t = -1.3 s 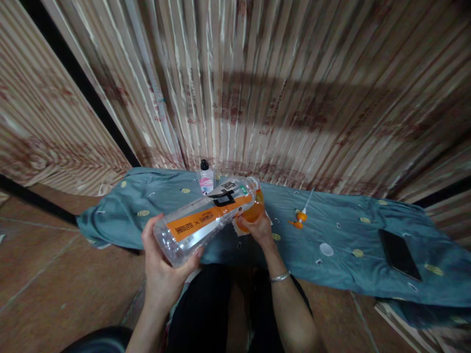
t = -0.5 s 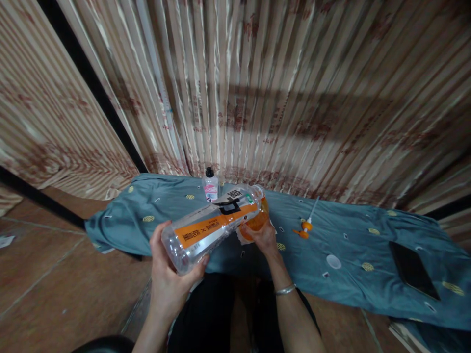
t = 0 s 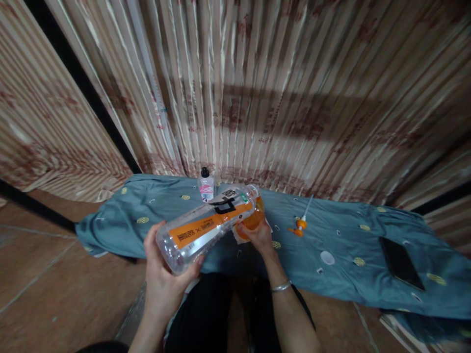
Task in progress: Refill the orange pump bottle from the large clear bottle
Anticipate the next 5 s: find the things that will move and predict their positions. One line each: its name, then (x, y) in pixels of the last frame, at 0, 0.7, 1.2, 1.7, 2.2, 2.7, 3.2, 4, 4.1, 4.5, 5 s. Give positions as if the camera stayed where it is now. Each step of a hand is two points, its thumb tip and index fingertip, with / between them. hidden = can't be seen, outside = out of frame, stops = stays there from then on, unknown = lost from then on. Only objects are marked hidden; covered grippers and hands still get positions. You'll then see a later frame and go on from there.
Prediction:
left hand: (200, 250)/(164, 224) (200, 254)/(166, 225) (200, 255)/(167, 228) (202, 252)/(169, 229) (200, 254)/(166, 227) (206, 261)/(163, 224) (202, 261)/(167, 228) (202, 259)/(163, 221) (202, 257)/(164, 220) (199, 256)/(165, 221) (201, 260)/(168, 222)
right hand: (240, 223)/(251, 213) (239, 223)/(252, 213) (239, 224)/(252, 214) (239, 224)/(251, 215) (239, 225)/(256, 205) (240, 220)/(251, 210) stops

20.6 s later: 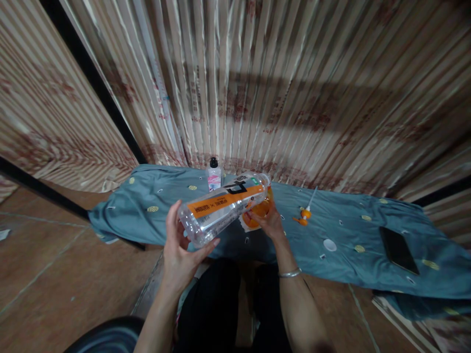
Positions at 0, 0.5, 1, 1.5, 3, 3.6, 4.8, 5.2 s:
left hand: (220, 237)/(181, 201) (220, 237)/(181, 201) (221, 237)/(180, 201) (220, 237)/(180, 203) (217, 235)/(179, 207) (218, 242)/(179, 212) (213, 241)/(175, 212) (212, 242)/(173, 212)

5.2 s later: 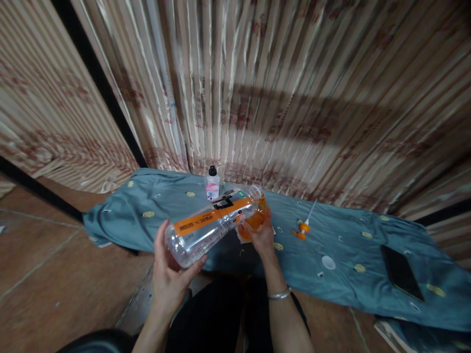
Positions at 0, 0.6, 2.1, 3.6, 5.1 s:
left hand: (204, 255)/(167, 221) (207, 255)/(171, 225) (208, 252)/(170, 224) (210, 257)/(178, 225) (205, 251)/(174, 213)

